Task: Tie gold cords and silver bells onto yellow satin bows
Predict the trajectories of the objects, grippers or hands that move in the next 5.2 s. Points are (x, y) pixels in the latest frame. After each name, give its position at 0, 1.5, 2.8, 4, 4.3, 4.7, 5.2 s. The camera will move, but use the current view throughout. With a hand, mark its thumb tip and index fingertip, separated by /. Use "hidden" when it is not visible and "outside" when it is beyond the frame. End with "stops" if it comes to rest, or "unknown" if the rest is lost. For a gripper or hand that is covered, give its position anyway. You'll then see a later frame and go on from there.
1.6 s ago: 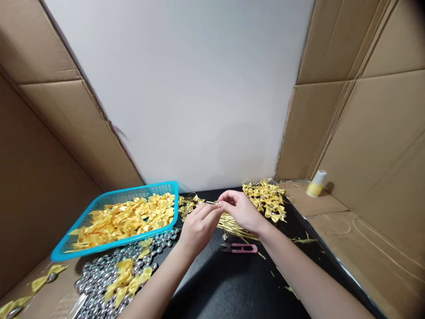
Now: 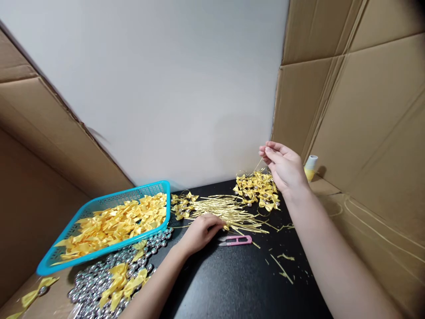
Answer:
left hand: (223, 226)/(227, 228) (227, 227)/(229, 220) (222, 227)/(223, 221) (225, 228)/(226, 221) (228, 233)/(226, 218) (228, 233)/(225, 229) (226, 232)/(220, 230)
right hand: (262, 147)/(267, 145) (265, 143)/(271, 149) (269, 153)/(272, 152) (266, 152)/(271, 153) (272, 151)/(276, 152) (268, 154)/(272, 156) (270, 158)/(268, 158)

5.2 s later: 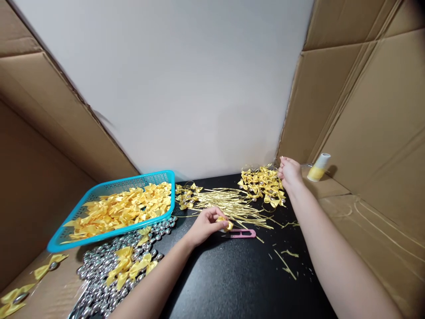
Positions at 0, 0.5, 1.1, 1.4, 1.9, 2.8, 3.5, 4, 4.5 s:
yellow satin bow with silver bell: (225, 223) (227, 218) (208, 207) (204, 204) (199, 202) (214, 216) (221, 219) stops
left hand: (230, 224)/(223, 222) (232, 215)/(228, 218) (215, 199)/(216, 205) (208, 195)/(211, 201) (205, 195)/(210, 198) (223, 221)/(221, 213) (224, 223)/(226, 220) (222, 218)/(222, 220) (226, 225)/(223, 221)
right hand: (279, 153)/(277, 154) (232, 182)/(234, 184) (211, 216)/(209, 195) (211, 209)/(211, 202) (212, 200)/(209, 200) (221, 206)/(240, 207) (213, 201)/(236, 204) (212, 199)/(234, 205) (211, 194)/(235, 201)

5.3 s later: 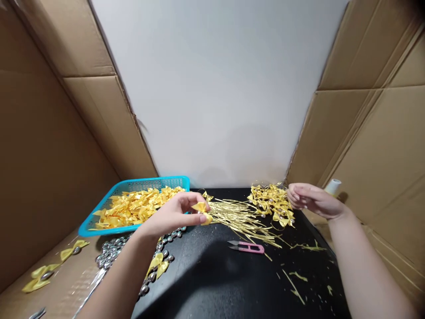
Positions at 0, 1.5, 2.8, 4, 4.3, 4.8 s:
yellow satin bow with silver bell: (203, 212) outside outside stops
gold cord: hidden (225, 202) hidden (226, 273) (225, 274) (226, 281)
needle with yellow thread: hidden (236, 275) (228, 265) stops
left hand: (208, 221)/(205, 216) outside (212, 269)/(216, 267) (220, 270)/(218, 277) (219, 271)/(215, 278) (223, 280)/(222, 280)
right hand: (293, 188)/(300, 200) (224, 207)/(225, 203) (226, 270)/(223, 270) (231, 275)/(240, 277) (233, 276)/(240, 278) (231, 281)/(240, 279)

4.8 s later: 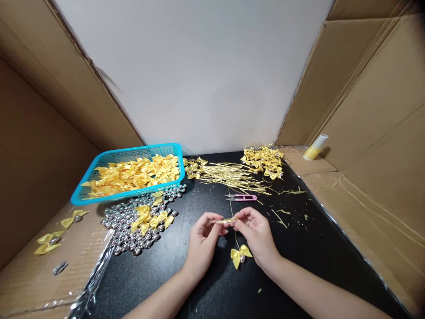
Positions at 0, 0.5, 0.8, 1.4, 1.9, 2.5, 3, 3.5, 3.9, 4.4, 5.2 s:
yellow satin bow with silver bell: (240, 255) (240, 255) (240, 255) (240, 255) (240, 255) (240, 255) (242, 255) (241, 248) (243, 242) (244, 241) (247, 237)
gold cord: (226, 222) (225, 231) (225, 232) (224, 230) (227, 229) (230, 231) (243, 263) (244, 263) (246, 259) (248, 261) (250, 253)
left hand: (223, 221)/(222, 221) (227, 225)/(223, 228) (227, 225)/(225, 228) (224, 223)/(221, 221) (227, 226)/(225, 223) (229, 237)/(229, 238) (238, 256)/(237, 260) (241, 242)/(240, 243) (253, 253)/(250, 255) (251, 249)/(249, 255) (247, 240)/(247, 250)
right hand: (231, 221)/(237, 219) (229, 222)/(235, 223) (231, 222)/(236, 224) (229, 222)/(232, 224) (229, 220)/(235, 221) (234, 231)/(239, 227) (248, 255)/(248, 248) (248, 248)/(252, 247) (251, 246)/(255, 246) (252, 245)/(257, 245) (252, 242)/(258, 253)

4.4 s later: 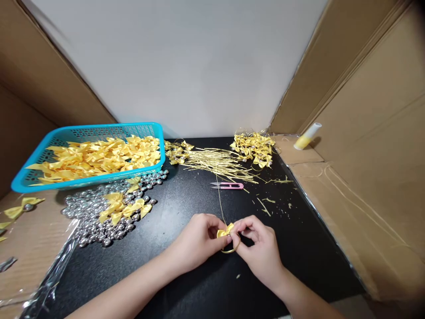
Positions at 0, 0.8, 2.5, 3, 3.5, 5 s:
yellow satin bow with silver bell: (226, 231) (229, 226) (209, 205) (213, 210) (210, 209) (219, 217)
gold cord: (228, 251) (231, 243) (203, 201) (208, 213) (201, 214) (209, 223)
needle with yellow thread: (220, 200) (220, 200) (272, 216) (269, 205) (259, 206) (231, 224)
left hand: (233, 239)/(230, 244) (229, 230)/(228, 239) (214, 204)/(212, 213) (216, 208)/(215, 219) (215, 210)/(211, 217) (224, 214)/(223, 226)
right hand: (234, 235)/(239, 236) (234, 232)/(239, 243) (382, 247)/(371, 253) (328, 197)/(331, 200) (289, 197)/(291, 198) (238, 218)/(239, 231)

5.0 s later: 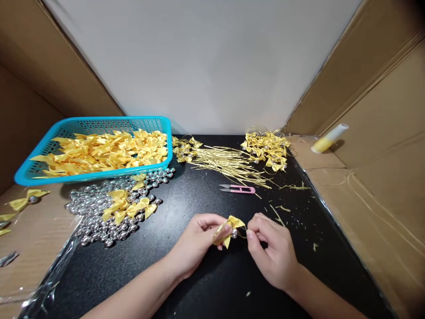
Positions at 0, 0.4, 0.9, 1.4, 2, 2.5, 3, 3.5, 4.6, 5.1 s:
yellow satin bow with silver bell: (232, 229) (232, 230) (233, 232) (231, 236) stops
left hand: (236, 225)/(234, 236) (237, 227)/(234, 240) (238, 231)/(235, 240) (236, 235)/(225, 235) (236, 239)/(235, 238) (236, 239)/(237, 233) (237, 238)/(239, 236) (238, 238)/(239, 232) (238, 235)/(227, 237) (238, 232)/(235, 239)
right hand: (252, 229)/(254, 246) (252, 230)/(255, 245) (249, 232)/(252, 246) (247, 234)/(253, 247) (246, 235)/(255, 248) (244, 232)/(251, 244) (244, 233)/(247, 247) (246, 232)/(254, 245) (248, 236)/(255, 250) (248, 238)/(257, 248)

